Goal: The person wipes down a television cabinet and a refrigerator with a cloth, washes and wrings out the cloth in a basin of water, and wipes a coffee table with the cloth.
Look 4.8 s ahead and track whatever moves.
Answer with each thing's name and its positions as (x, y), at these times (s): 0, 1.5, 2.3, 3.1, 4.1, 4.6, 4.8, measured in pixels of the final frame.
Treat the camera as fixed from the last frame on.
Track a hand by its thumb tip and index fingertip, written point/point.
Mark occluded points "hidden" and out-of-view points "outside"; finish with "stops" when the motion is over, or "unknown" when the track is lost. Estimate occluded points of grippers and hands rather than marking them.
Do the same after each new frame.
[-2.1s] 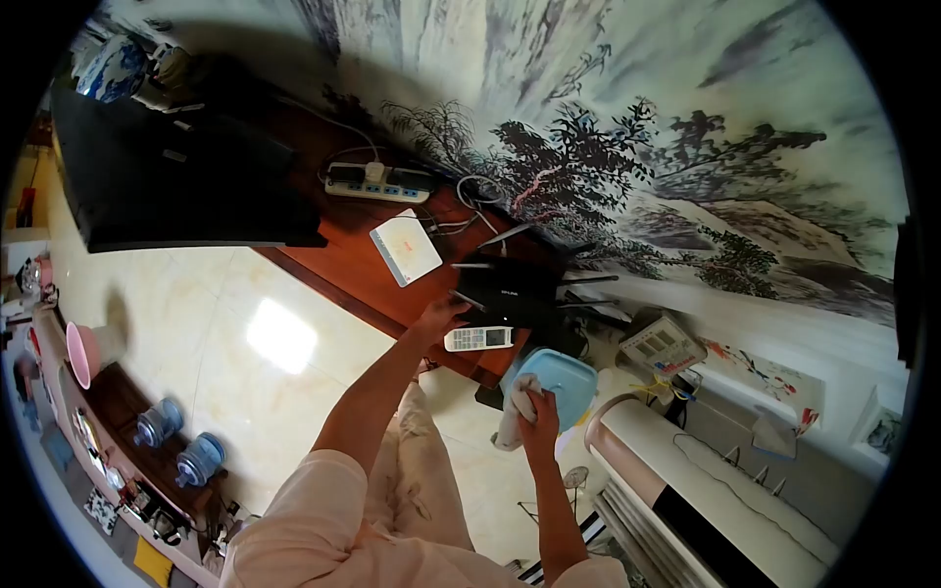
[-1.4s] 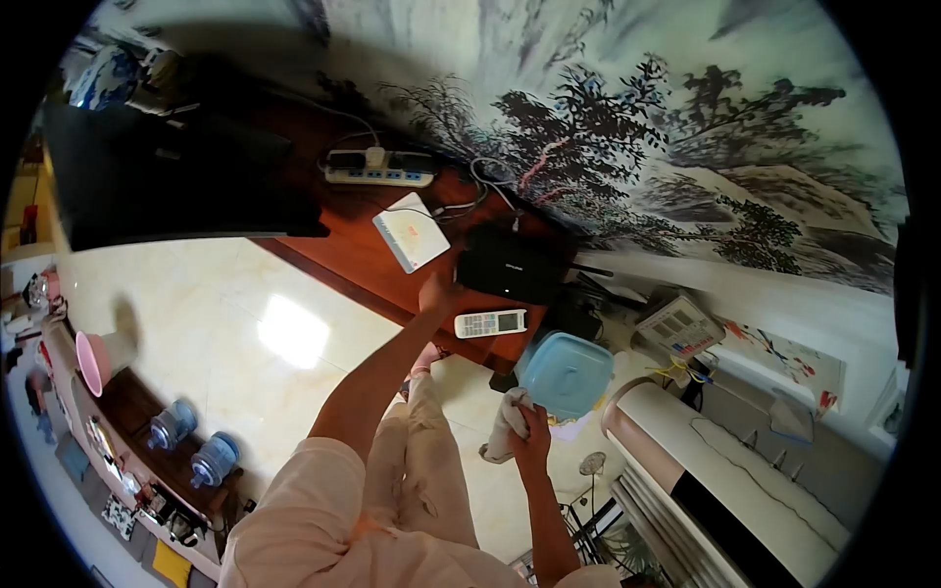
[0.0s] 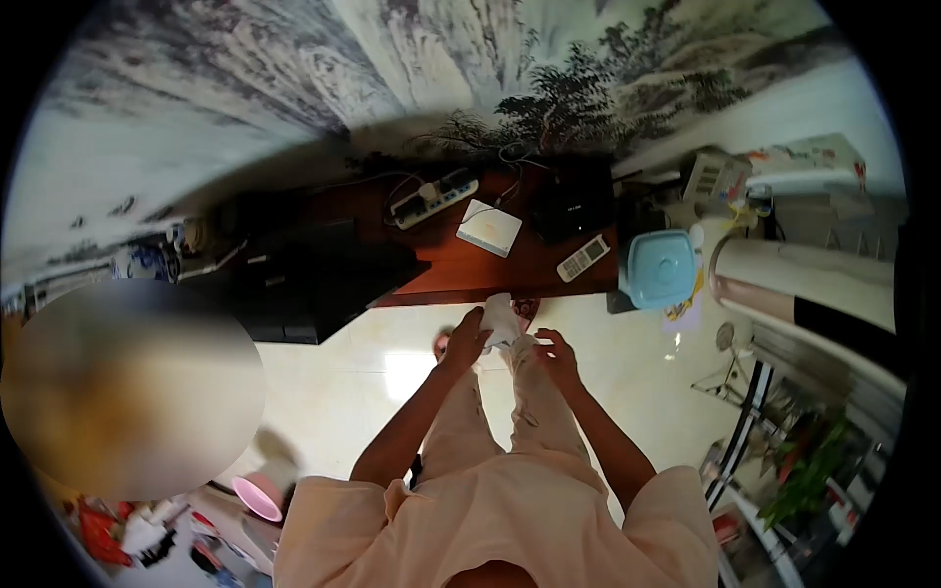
white cleaning cloth: (500, 320) (343, 323) (276, 304) (260, 303) (244, 307) (208, 314) (225, 314)
left hand: (490, 332)/(483, 309) (353, 327)/(358, 326) (270, 312)/(278, 307) (255, 311)/(260, 304) (237, 311)/(246, 308) (203, 323)/(210, 317) (217, 321)/(226, 315)
right hand: (535, 347)/(539, 331) (295, 457)/(295, 455) (259, 430)/(259, 428) (251, 433)/(250, 431) (244, 428)/(243, 427) (226, 424)/(225, 423) (218, 423)/(218, 422)

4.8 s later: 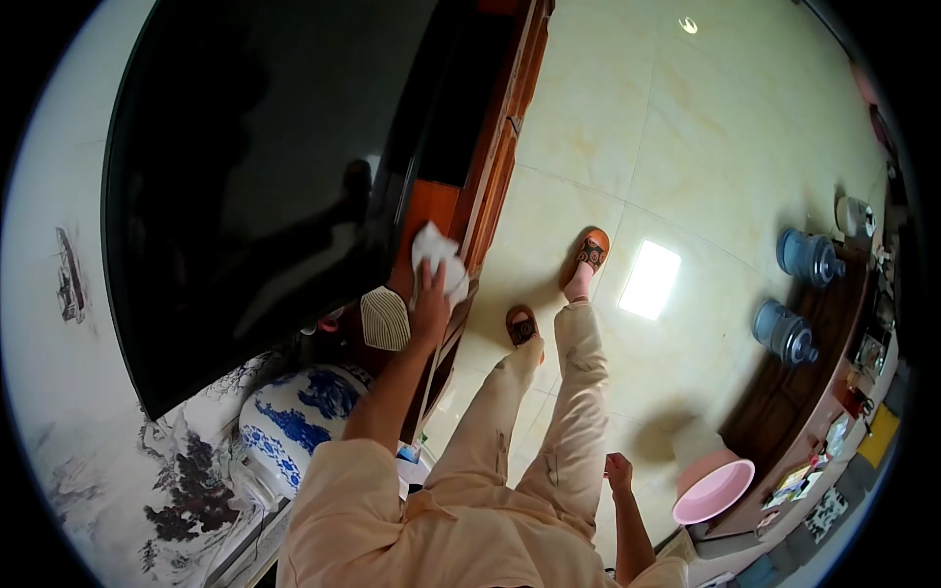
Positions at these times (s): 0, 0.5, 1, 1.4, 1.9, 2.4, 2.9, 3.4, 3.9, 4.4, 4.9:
white cleaning cloth: (438, 265) (426, 323) (435, 287) (413, 394) (388, 368) (429, 342) (452, 251) (436, 251) (460, 374) (488, 490) (477, 545)
left hand: (443, 295)/(442, 264) (428, 352)/(429, 323) (430, 317)/(438, 288) (421, 414)/(418, 394) (391, 381)/(377, 361) (429, 370)/(439, 350) (447, 287)/(460, 260) (448, 273)/(430, 239) (443, 380)/(449, 360) (444, 476)/(465, 466) (461, 536)/(464, 512)
right hand: (606, 458)/(603, 459) (620, 460)/(616, 461) (624, 475)/(621, 476) (576, 489)/(573, 490) (560, 492)/(557, 492) (559, 487)/(556, 488) (550, 479)/(551, 474) (531, 477)/(532, 477) (535, 474)/(531, 476) (518, 507)/(532, 487) (492, 587)/(503, 584)

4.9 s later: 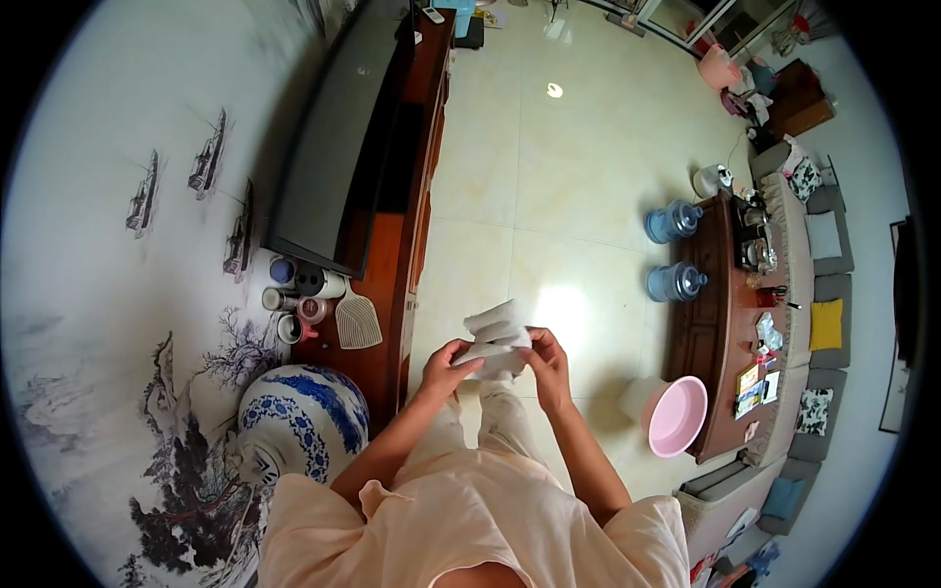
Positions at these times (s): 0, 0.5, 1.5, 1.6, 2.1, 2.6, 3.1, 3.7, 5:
white cleaning cloth: (494, 340) (453, 337) (502, 327) (499, 326) (563, 372) (683, 356) (735, 360) (731, 413) (706, 576)
left hand: (480, 360)/(474, 347) (459, 354)/(449, 343) (450, 345)/(456, 333) (467, 337)/(484, 336) (563, 366)/(565, 358) (688, 358)/(686, 350) (727, 328)/(721, 321) (731, 379)/(728, 362) (722, 563)/(725, 560)
right hand: (520, 351)/(525, 340) (521, 350)/(531, 312) (501, 385)/(489, 369) (488, 411)/(475, 394) (596, 377)/(593, 363) (691, 369)/(684, 363) (747, 406)/(744, 405) (728, 461)/(729, 461) (703, 587)/(701, 579)

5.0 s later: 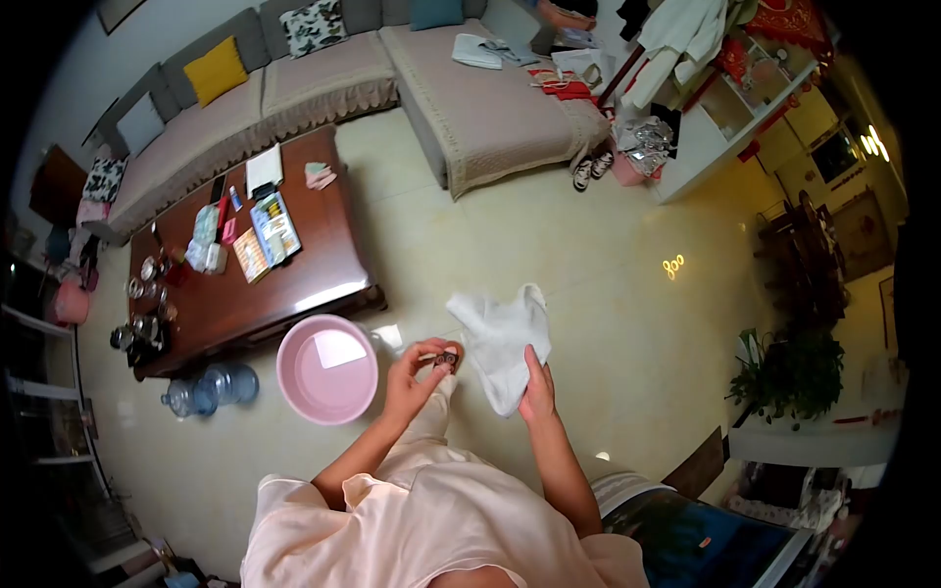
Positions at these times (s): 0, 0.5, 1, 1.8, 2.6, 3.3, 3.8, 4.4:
white cleaning cloth: (501, 343) (599, 250) (699, 209) (757, 159) (778, 110) (745, 149) (793, 112) (800, 98)
left hand: (448, 369)/(441, 355) (590, 239)/(591, 235) (708, 206)/(702, 205) (755, 153)/(753, 154) (776, 115)/(781, 114) (745, 149)/(744, 146) (794, 121)/(796, 118) (794, 103)/(801, 101)
right hand: (529, 347)/(515, 335) (628, 241)/(614, 240) (703, 222)/(702, 217) (760, 164)/(755, 161) (791, 180)/(787, 179) (789, 181)/(786, 182) (787, 165)/(784, 166) (787, 157)/(785, 157)

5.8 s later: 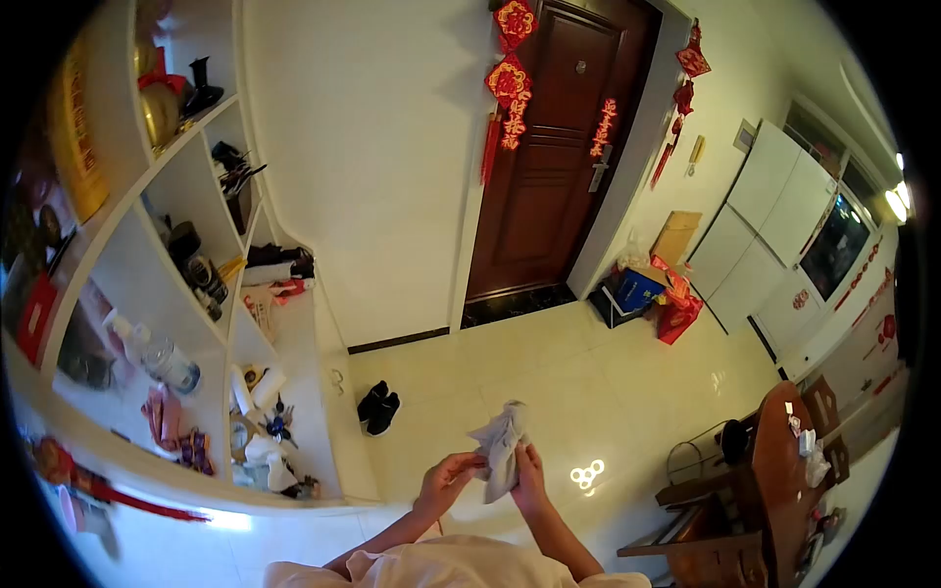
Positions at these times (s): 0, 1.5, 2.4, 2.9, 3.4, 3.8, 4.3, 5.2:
white cleaning cloth: (500, 447) (672, 329) (743, 290) (767, 281) (776, 262) (790, 253) (800, 224) (804, 201)
left hand: (474, 472)/(476, 454) (658, 312)/(655, 320) (744, 289)/(744, 291) (756, 278)/(753, 275) (776, 261)/(776, 259) (777, 248)/(777, 244) (768, 240)/(768, 239) (762, 222)/(762, 224)
right hand: (518, 445)/(511, 435) (686, 332)/(687, 330) (753, 292)/(755, 294) (770, 281)/(768, 282) (781, 266)/(778, 268) (794, 253)/(794, 253) (795, 229)/(797, 220) (802, 204)/(804, 195)

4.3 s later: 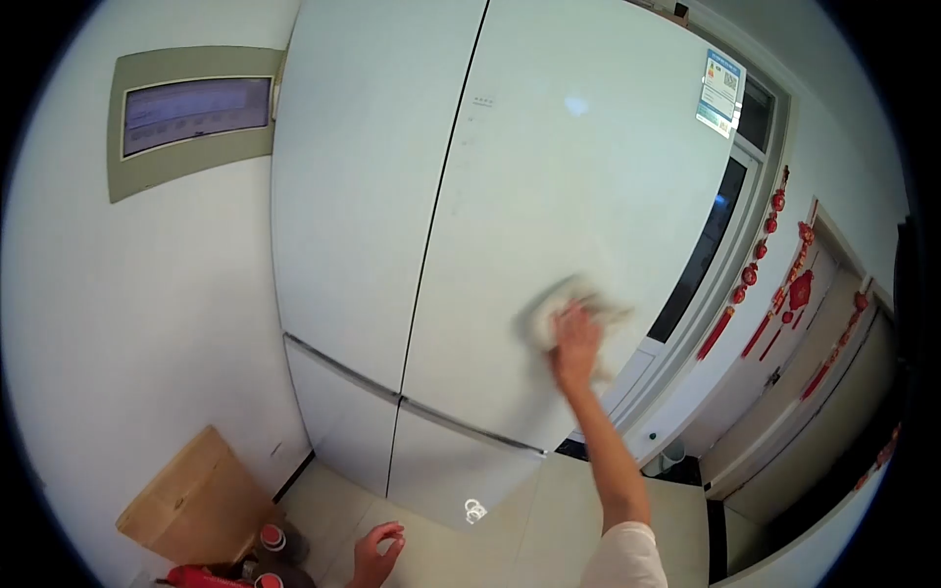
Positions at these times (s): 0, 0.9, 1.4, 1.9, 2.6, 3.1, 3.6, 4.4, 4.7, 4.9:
white cleaning cloth: (578, 323) (586, 217) (566, 65) (530, 19) (671, 226) (652, 293) (549, 416) (448, 375) (500, 329) (452, 303)
left hand: (400, 538)/(400, 530) (366, 430)/(371, 427) (372, 425)/(378, 420) (380, 418)/(385, 413) (405, 455)/(409, 450) (444, 486)/(448, 483) (459, 505)/(463, 501) (394, 447)/(399, 446) (348, 427)/(353, 427) (340, 413)/(345, 413)
right hand: (558, 349)/(556, 314) (575, 235)/(578, 186) (544, 71)/(548, 36) (497, 8)/outside (656, 238)/(661, 198) (652, 295)/(657, 270) (547, 428)/(541, 410) (448, 389)/(447, 371) (502, 339)/(504, 312) (437, 320)/(429, 290)

